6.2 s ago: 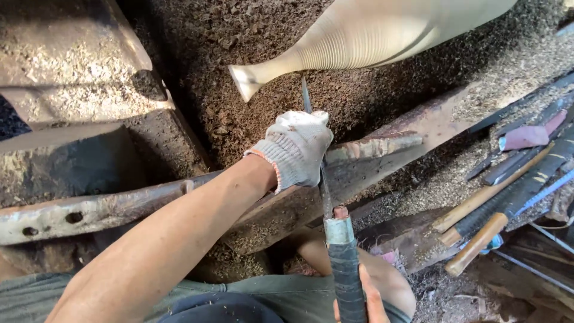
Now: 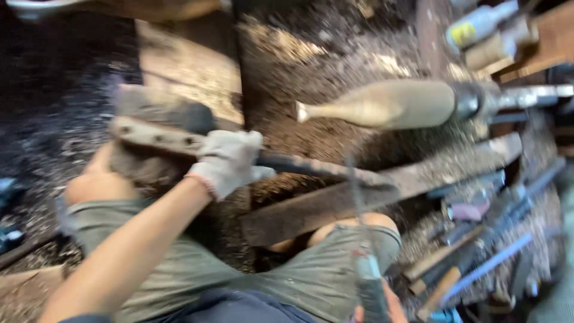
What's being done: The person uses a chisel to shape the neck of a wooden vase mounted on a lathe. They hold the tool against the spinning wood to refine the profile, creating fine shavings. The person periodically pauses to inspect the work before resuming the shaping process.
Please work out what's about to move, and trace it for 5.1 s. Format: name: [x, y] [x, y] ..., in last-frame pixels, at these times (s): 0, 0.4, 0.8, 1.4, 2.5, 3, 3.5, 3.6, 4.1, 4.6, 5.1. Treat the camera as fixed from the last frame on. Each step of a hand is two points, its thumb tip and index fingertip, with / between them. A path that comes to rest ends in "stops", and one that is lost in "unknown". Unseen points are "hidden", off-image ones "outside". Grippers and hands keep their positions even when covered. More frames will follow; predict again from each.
long chisel with black-wrapped handle: [364, 247] [360, 227] [359, 213] [361, 207] [349, 212] [343, 214] [337, 214] [336, 215] [336, 217] [344, 217] [355, 213]
left hand: [272, 179]/[250, 153] [320, 165]/[344, 149] [328, 159]/[331, 145] [331, 165]/[326, 149] [330, 169]/[327, 149] [328, 171]/[327, 150] [328, 172]/[330, 151] [328, 173]/[330, 151] [330, 171]/[332, 155] [331, 167]/[331, 155] [335, 165]/[335, 158]
right hand: [375, 298]/[369, 285] [376, 297]/[381, 259] [390, 286]/[386, 241] [389, 278]/[385, 233] [361, 287]/[365, 240] [349, 282]/[357, 242] [337, 285]/[348, 245] [334, 286]/[346, 246] [332, 288]/[347, 249] [346, 294]/[360, 248] [367, 289]/[375, 241]

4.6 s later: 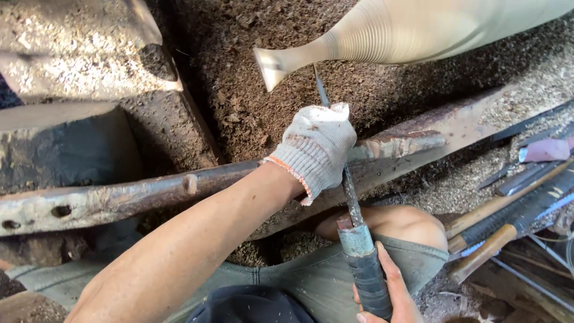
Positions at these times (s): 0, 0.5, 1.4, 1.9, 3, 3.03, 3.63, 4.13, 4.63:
long chisel with black-wrapped handle: [355, 224] [372, 215] [380, 194] [373, 203] [355, 215] [355, 215] [345, 219] [360, 234] [360, 219]
left hand: [333, 158]/[332, 137] [339, 154]/[339, 140] [339, 147]/[332, 132] [341, 146]/[336, 133] [336, 153]/[342, 140] [336, 153]/[341, 140] [337, 153]/[342, 136] [359, 143]/[361, 129] [343, 168]/[336, 129]
right hand: [358, 316]/[380, 248] [387, 303]/[401, 236] [412, 277]/[414, 211] [393, 293]/[403, 224] [359, 309]/[376, 239] [358, 309]/[376, 240] [335, 318]/[360, 247] [366, 283]/[360, 261] [366, 313]/[384, 244]

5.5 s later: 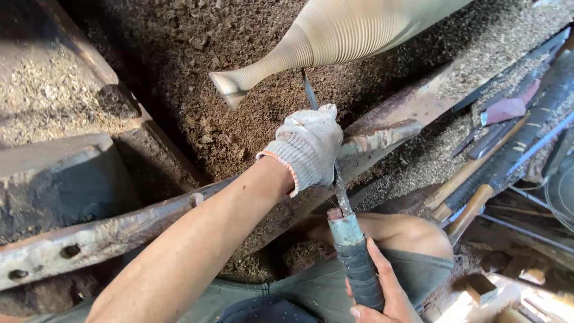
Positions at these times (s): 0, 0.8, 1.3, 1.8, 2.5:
long chisel with black-wrapped handle: [343, 214] [343, 226] [352, 220] [361, 214] [364, 200]
long wooden tool rest bar with holes: [196, 201] [196, 201] [196, 201] [228, 180] [218, 196]
left hand: [324, 168]/[319, 140] [326, 129]/[342, 102] [297, 68]/[274, 53] [269, 192]/[216, 171] [339, 162]/[330, 133]
right hand: [353, 312]/[370, 242] [350, 293]/[361, 258] unknown

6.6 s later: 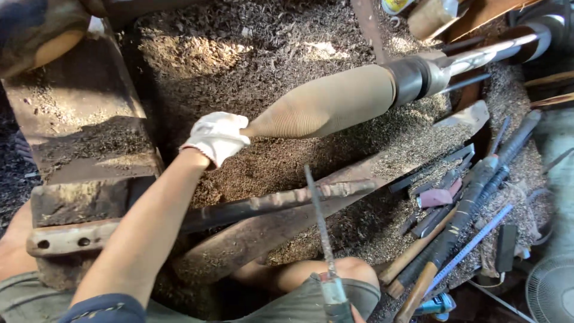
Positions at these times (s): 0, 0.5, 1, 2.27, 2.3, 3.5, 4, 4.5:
long chisel with black-wrapped handle: hidden [328, 244] [324, 231] [315, 233] [315, 233] [335, 227] [341, 231] [337, 234]
left hand: [246, 139]/[241, 128] [297, 193]/[320, 173] [298, 195]/[292, 174] [301, 199]/[298, 176] [301, 199]/[299, 176] [319, 190]/[322, 181] [318, 194]/[314, 186] [318, 199]/[315, 187]

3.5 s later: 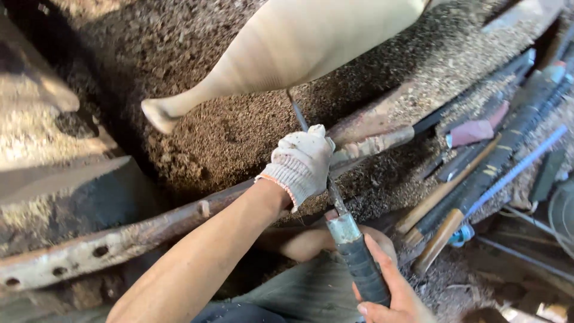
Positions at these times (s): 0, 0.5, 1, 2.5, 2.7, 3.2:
long chisel with black-wrapped handle: [341, 214] [348, 217] [343, 221] [368, 215] [366, 196] [370, 184]
long wooden tool rest bar with holes: [204, 209] [204, 209] [204, 209] [207, 209] [189, 219] [189, 219]
left hand: [316, 170]/[319, 156] [315, 179]/[309, 166] [315, 185]/[311, 168] [345, 155]/[365, 132] [342, 150]/[333, 135] [341, 161]/[322, 128]
right hand: [363, 312]/[368, 243] [386, 302]/[381, 232] [369, 314]/[376, 245] [378, 300]/[385, 240] [394, 285]/[388, 217] [415, 264]/[398, 199]

